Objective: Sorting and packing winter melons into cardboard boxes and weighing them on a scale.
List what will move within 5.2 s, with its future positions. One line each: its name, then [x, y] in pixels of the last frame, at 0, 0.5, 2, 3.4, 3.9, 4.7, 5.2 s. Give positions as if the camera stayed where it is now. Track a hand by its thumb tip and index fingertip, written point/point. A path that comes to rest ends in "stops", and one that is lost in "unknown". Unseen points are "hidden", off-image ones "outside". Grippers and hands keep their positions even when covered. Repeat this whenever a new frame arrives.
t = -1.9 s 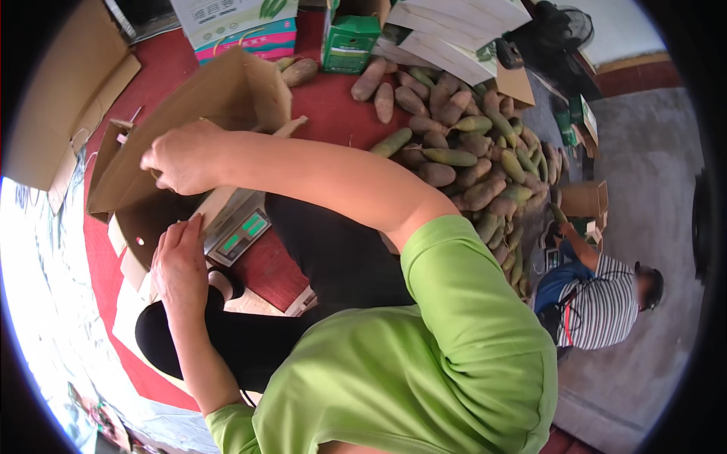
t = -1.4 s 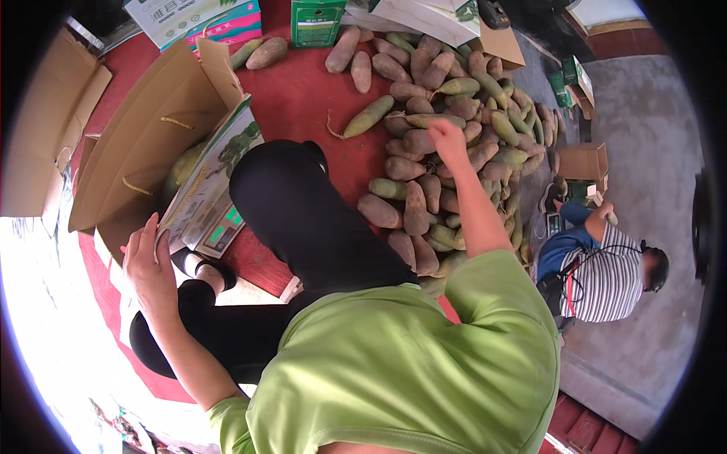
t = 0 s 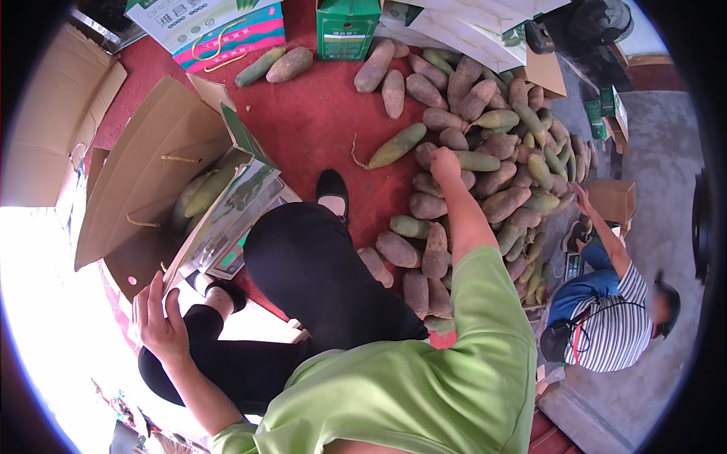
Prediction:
green winter melon with a long stem: [398, 145] [398, 145] [398, 145] [398, 144] [412, 138] [441, 129] [131, 233]
open cardboard box with yellow rope handles: [176, 187] [180, 207] [172, 210] [182, 211] [182, 207] [177, 196] [173, 200]
left hand: [170, 287]/[157, 274] [191, 293]/[180, 282] [195, 299]/[178, 284] [192, 309]/[168, 296] [197, 308]/[174, 298] [212, 307]/[193, 299] [217, 307]/[199, 302]
right hand: [435, 161]/[432, 156] [481, 146]/[485, 138] [382, 142]/[376, 132] [365, 178]/[363, 169] [391, 143]/[392, 152] [572, 65]/[565, 102] [49, 241]/[67, 242]

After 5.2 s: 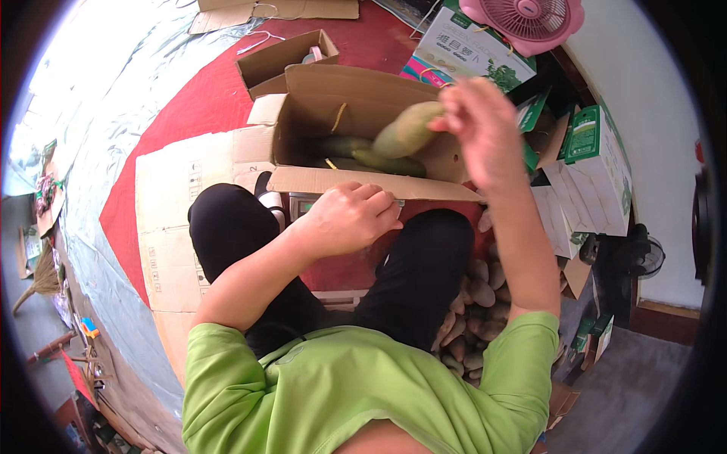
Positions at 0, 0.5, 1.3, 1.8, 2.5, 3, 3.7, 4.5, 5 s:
green winter melon with a long stem: [407, 131] [348, 145] stops
left hand: [387, 227]/[387, 211] [382, 225]/[379, 210] [324, 152]/[333, 147] [241, 156]/[242, 148] [260, 180]/[256, 177] [272, 178]/[264, 175] [282, 180]/[277, 162] [304, 186]/[291, 172] [301, 183]/[289, 170]
right hand: [462, 81]/[459, 99] [528, 169]/[521, 164] [384, 332]/[386, 334] [426, 310]/[427, 308] [427, 283]/[428, 280] [434, 298]/[436, 291] [517, 261]/[536, 253] [490, 148]/[494, 133] [467, 224]/[470, 218]

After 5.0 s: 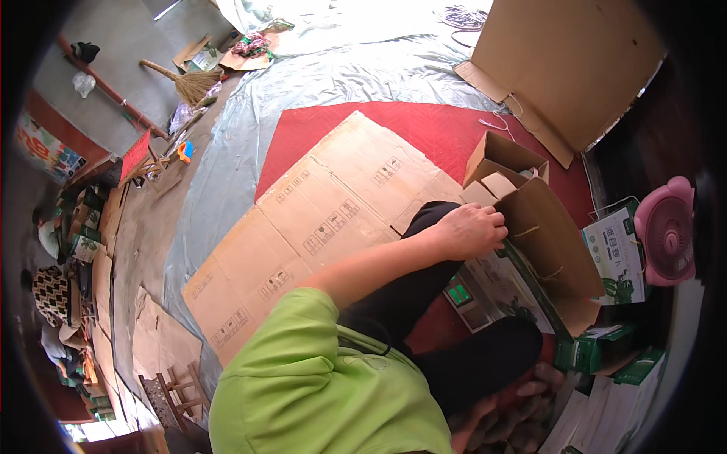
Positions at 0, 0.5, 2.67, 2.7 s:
left hand: [497, 249]/[498, 235] [497, 235]/[501, 223] [499, 251]/[514, 242] [501, 254]/[516, 244]
right hand: [519, 378]/[524, 376] [438, 451]/[443, 450] [592, 347]/[596, 341] [599, 342]/[603, 336]

